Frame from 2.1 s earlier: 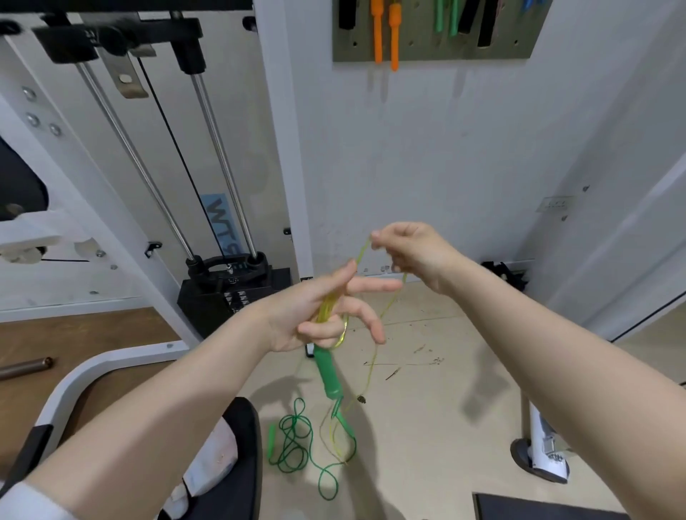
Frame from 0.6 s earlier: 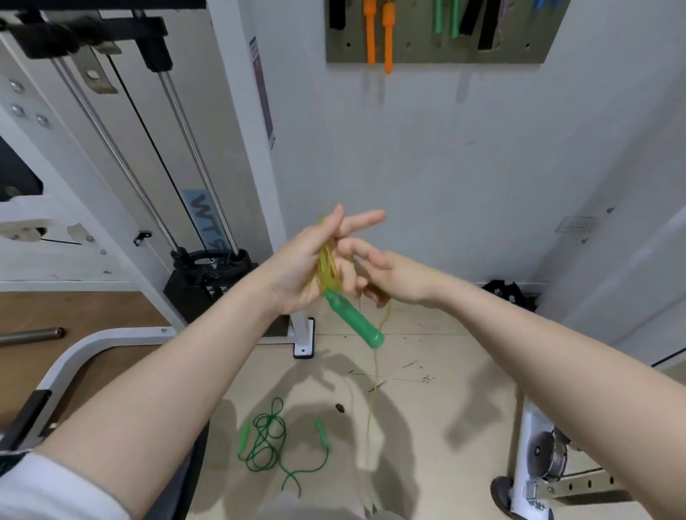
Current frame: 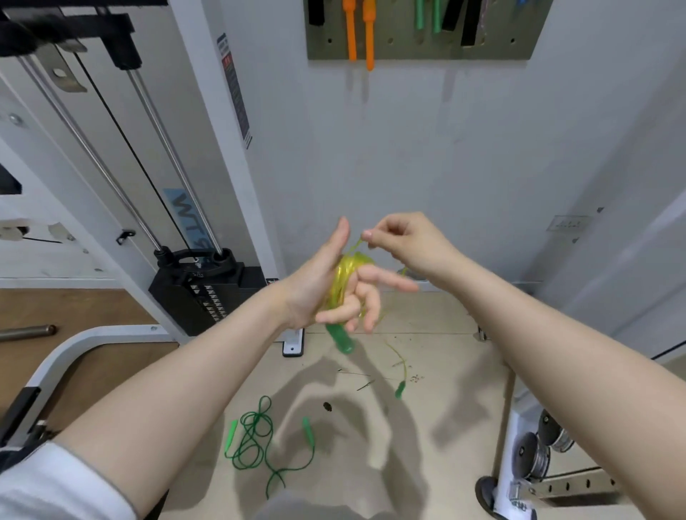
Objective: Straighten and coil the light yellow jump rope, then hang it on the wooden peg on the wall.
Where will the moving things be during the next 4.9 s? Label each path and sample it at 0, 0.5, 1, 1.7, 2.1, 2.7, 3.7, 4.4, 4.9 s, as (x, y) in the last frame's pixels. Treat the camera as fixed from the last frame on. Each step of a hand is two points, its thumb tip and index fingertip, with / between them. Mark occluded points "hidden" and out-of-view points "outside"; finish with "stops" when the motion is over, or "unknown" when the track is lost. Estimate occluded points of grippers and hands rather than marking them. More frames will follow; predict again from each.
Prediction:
light yellow jump rope with green handles: (343, 279) (368, 287) (371, 277) (421, 281) (478, 278) (476, 268) outside outside outside
left hand: (354, 212)/(420, 292) (374, 229)/(402, 295) (371, 222)/(383, 255) (417, 228)/(428, 244) (499, 226)/(523, 305) (470, 197)/(486, 297) outside outside outside
right hand: (363, 233)/(370, 251) (392, 230)/(404, 239) (414, 331)/(401, 331) (464, 333)/(438, 323) (447, 281)/(454, 301) (457, 266)/(465, 221) outside/(449, 13) outside outside

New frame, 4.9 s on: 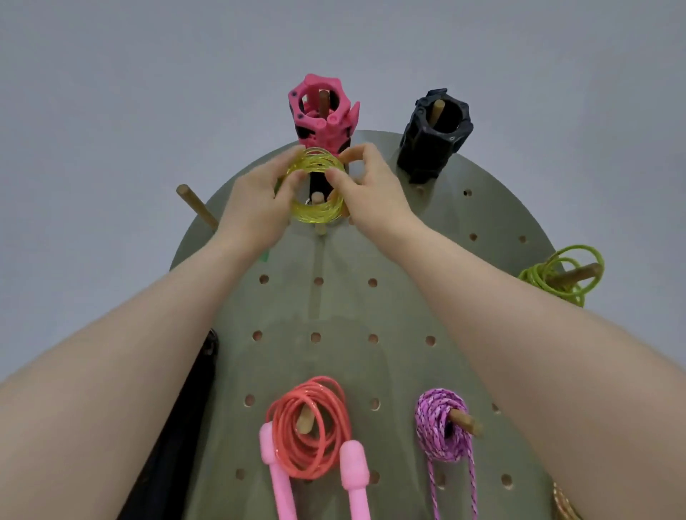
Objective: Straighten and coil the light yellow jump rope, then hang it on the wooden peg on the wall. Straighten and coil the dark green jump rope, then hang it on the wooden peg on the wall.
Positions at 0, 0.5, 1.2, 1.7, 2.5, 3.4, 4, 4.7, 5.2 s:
light yellow jump rope with green handles: (316, 188) (321, 242) (294, 234) hidden hidden hidden hidden hidden hidden
left hand: (303, 167)/(310, 142) (300, 237)/(301, 209) (274, 440)/(285, 412) unknown
right hand: (328, 165)/(336, 162) (336, 234)/(339, 210) (355, 442)/(356, 384) unknown

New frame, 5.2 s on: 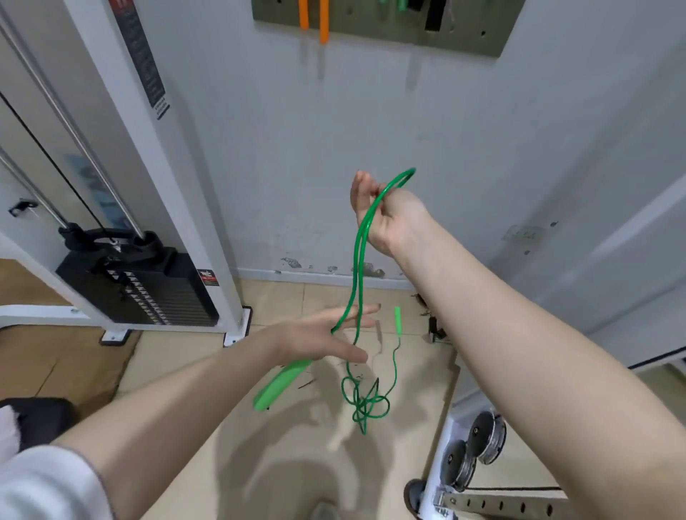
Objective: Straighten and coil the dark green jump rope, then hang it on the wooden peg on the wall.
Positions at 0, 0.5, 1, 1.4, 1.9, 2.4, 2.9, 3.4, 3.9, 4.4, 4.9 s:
dark green jump rope: (359, 322) (213, 334) (136, 384) (104, 405) (82, 368) outside (76, 465) outside (50, 406) (43, 424) outside
left hand: (361, 353)/(379, 310) (217, 211)/(217, 229) (155, 313)/(171, 328) (147, 372)/(138, 399) (82, 354)/(99, 348) (56, 276)/(104, 313) (46, 288)/(3, 218) (54, 319)/(118, 405) (80, 309)/(85, 281) (69, 288)/(118, 280) (91, 296)/(144, 430)
right hand: (375, 186)/(371, 182) (223, 302)/(211, 343) (178, 326)/(169, 331) (228, 301)/(218, 305) (307, 336)/(293, 331) (154, 358)/(177, 301) (176, 367)/(170, 387) (137, 293)/(136, 317) (24, 441)/(35, 454) (99, 409)/(98, 434) (161, 322)/(179, 346)

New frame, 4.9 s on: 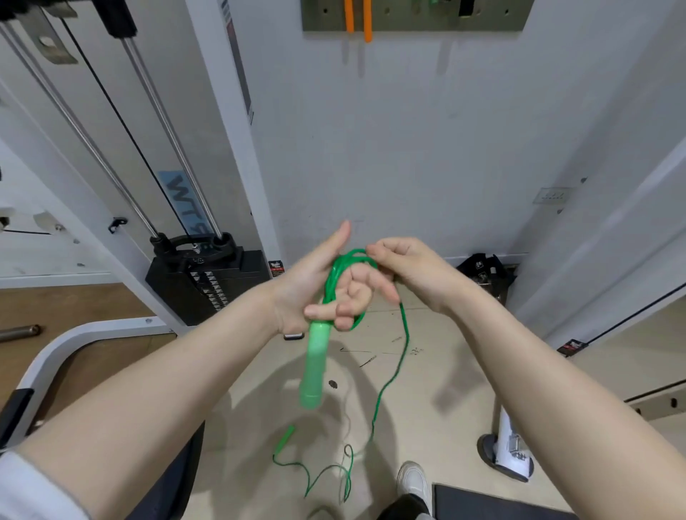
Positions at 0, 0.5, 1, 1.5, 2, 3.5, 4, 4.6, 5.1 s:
dark green jump rope: (338, 292) (366, 261) (376, 224) (438, 199) (489, 221) (377, 184) (310, 218) (282, 228) (261, 199)
left hand: (351, 217)/(401, 301) (364, 213)/(371, 221) (382, 167)/(376, 176) (449, 130)/(491, 163) (500, 149)/(550, 228) (369, 116)/(437, 155) (307, 156)/(357, 236) (304, 189)/(304, 234) (267, 173)/(263, 192)
right hand: (355, 253)/(370, 268) (393, 220)/(400, 231) (413, 283)/(414, 284) (446, 222)/(447, 232) (490, 177)/(504, 179) (386, 208)/(395, 237) (326, 167)/(335, 179) (298, 218)/(296, 223) (294, 181)/(289, 203)

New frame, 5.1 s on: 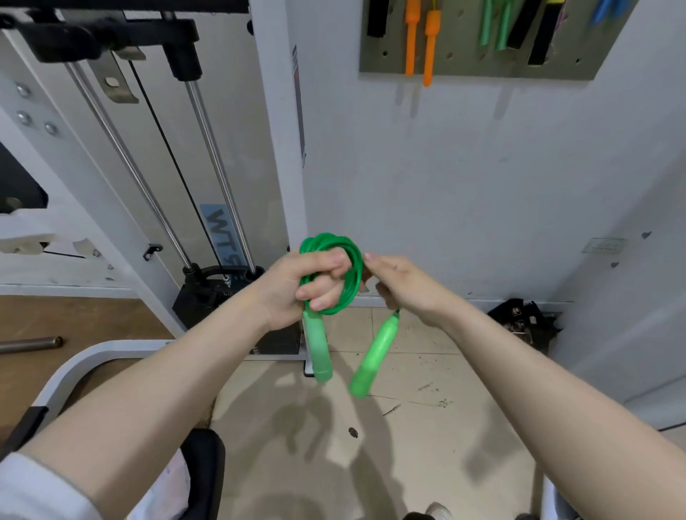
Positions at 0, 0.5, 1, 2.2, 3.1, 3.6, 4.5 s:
dark green jump rope: (331, 279) (346, 277) (343, 288) (407, 300) (381, 269) (392, 269) (366, 229)
left hand: (352, 264)/(339, 279) (358, 237)/(372, 237) (367, 261)/(364, 250) (403, 271)/(413, 287) (388, 256)/(390, 257) (431, 322)/(402, 234) (361, 201)/(370, 196)
right hand: (363, 251)/(357, 279) (357, 278)/(347, 295) (387, 333)/(367, 313) (424, 247)/(418, 266) (384, 276)/(397, 265) (420, 221)/(384, 238) (381, 276)/(363, 275)

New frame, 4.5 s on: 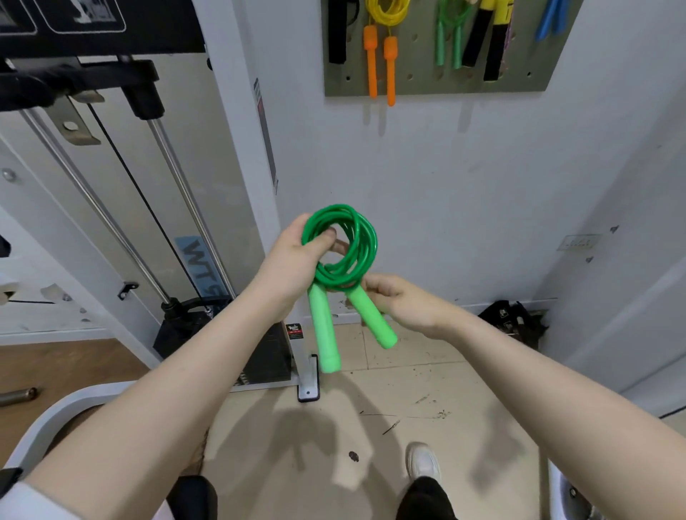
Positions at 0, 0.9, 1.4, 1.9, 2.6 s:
dark green jump rope: (340, 255) (417, 48) outside outside outside
left hand: (331, 228)/(339, 224) (421, 35)/(423, 39) outside outside outside
right hand: (360, 300)/(342, 301) (420, 25)/(416, 30) outside outside outside

